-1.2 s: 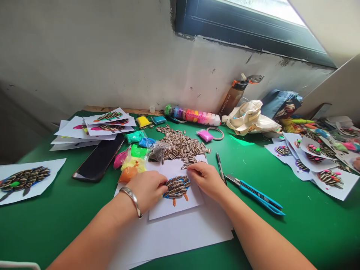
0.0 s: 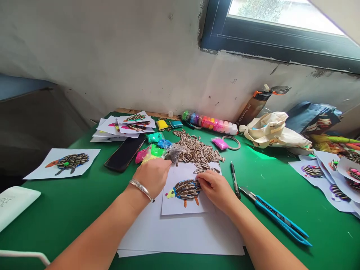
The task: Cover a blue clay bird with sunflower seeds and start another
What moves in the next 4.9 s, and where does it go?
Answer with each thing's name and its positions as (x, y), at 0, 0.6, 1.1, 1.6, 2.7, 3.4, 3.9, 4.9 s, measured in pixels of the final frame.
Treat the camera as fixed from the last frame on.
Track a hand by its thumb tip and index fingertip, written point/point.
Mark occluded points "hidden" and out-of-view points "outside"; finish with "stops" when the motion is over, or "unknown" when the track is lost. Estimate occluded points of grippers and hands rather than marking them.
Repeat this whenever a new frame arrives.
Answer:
small bag of teal clay: (155, 137) (155, 137) (152, 138) (170, 149) (184, 171) (184, 174) (184, 173) (181, 172)
left hand: (167, 166)/(170, 167) (169, 171)/(173, 171) (172, 179)/(175, 180) (159, 158)/(155, 144) (185, 165)/(186, 163) (185, 164)/(186, 166) (184, 165)/(185, 163) (183, 162)/(184, 164)
right hand: (201, 179)/(195, 181) (187, 154)/(185, 163) (158, 138)/(159, 134) (184, 147)/(179, 133) (191, 173)/(186, 169) (193, 169)/(191, 173) (193, 170)/(194, 175) (188, 177)/(184, 172)

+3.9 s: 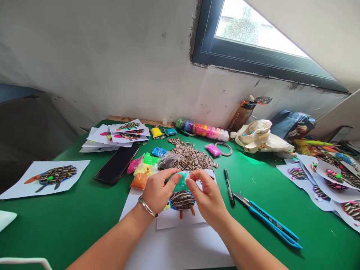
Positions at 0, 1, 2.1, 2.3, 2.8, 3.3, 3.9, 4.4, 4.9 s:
small bag of teal clay: (181, 183) (177, 182) (177, 184) (179, 184) (179, 179) (182, 181) (181, 180) (173, 170) (164, 160)
left hand: (180, 174)/(181, 172) (179, 171)/(180, 174) (180, 172)/(180, 176) (182, 173)/(182, 176) (186, 182)/(181, 170) (187, 185)/(185, 173) (185, 184)/(183, 171) (177, 172)/(172, 163) (166, 166)/(161, 154)
right hand: (189, 179)/(190, 185) (184, 187)/(181, 182) (184, 188)/(183, 187) (185, 185)/(186, 188) (190, 183)/(186, 184) (192, 186)/(194, 186) (192, 184)/(197, 185) (197, 171)/(201, 179) (199, 172)/(199, 173)

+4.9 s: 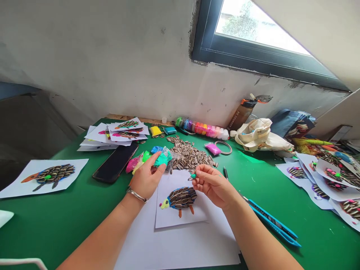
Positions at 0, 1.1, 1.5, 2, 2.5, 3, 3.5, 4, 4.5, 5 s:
small bag of teal clay: (163, 158) (171, 173) stops
left hand: (165, 165)/(160, 153) (184, 183)/(186, 179) (181, 182)/(183, 186) (188, 182)/(185, 187) (188, 180)/(184, 188) (188, 182)/(184, 183) (186, 180)/(183, 181) (186, 179)/(180, 184) (182, 174)/(175, 182) (176, 169)/(171, 177)
right hand: (198, 171)/(198, 172) (186, 180)/(181, 180) (185, 182)/(179, 183) (187, 185)/(182, 190) (188, 185)/(184, 191) (188, 184)/(184, 187) (191, 182)/(182, 180) (188, 182)/(188, 185) (190, 178)/(193, 189) (193, 178)/(196, 187)

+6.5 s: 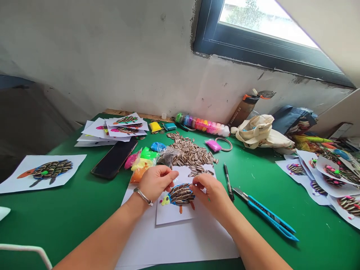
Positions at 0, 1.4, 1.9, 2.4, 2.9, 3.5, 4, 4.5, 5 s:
left hand: (179, 172)/(174, 181) (173, 170)/(173, 177) (172, 171)/(172, 177) (173, 171)/(172, 177) (172, 171)/(172, 178) (180, 182)/(182, 186) (179, 189)/(181, 193) (181, 190)/(181, 195) (179, 189)/(184, 191)
right hand: (194, 185)/(193, 188) (188, 189)/(182, 188) (193, 191)/(184, 194) (189, 189)/(181, 187) (190, 188)/(182, 183) (194, 195)/(184, 194) (193, 194)/(181, 186) (195, 190)/(187, 192) (195, 192)/(190, 200)

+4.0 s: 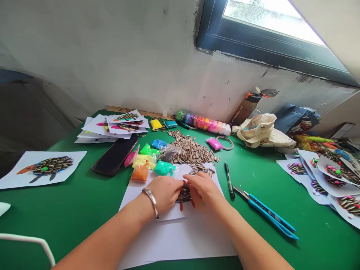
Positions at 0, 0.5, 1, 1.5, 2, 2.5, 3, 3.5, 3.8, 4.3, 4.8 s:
left hand: (180, 186)/(181, 191) (182, 187)/(182, 193) (180, 187)/(184, 189) (182, 188)/(183, 193) (181, 187)/(185, 190) (182, 190)/(186, 191) (181, 188)/(186, 189) (186, 181)/(189, 170) (193, 180)/(193, 170) (178, 162)/(177, 165) (178, 165)/(178, 169)
right hand: (193, 192)/(182, 184) (196, 188)/(188, 190) (196, 190)/(191, 198) (197, 190)/(190, 196) (197, 192)/(189, 197) (198, 192)/(189, 198) (197, 191)/(191, 199) (195, 186)/(186, 180) (183, 187)/(178, 191) (199, 179)/(197, 180) (199, 182)/(192, 178)

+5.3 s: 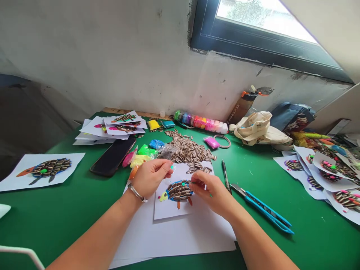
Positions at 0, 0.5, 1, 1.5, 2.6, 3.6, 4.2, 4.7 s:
left hand: (174, 163)/(174, 168) (172, 175)/(175, 176) (172, 179)/(176, 178) (173, 183)/(178, 181) (175, 191)/(181, 189) (174, 191)/(179, 192) stops
right hand: (192, 185)/(193, 188) (194, 185)/(188, 190) (186, 190)/(181, 193) (191, 191)/(180, 194) (191, 190)/(181, 195) (189, 193)/(177, 193) (189, 194)/(181, 202) (187, 197)/(182, 207)

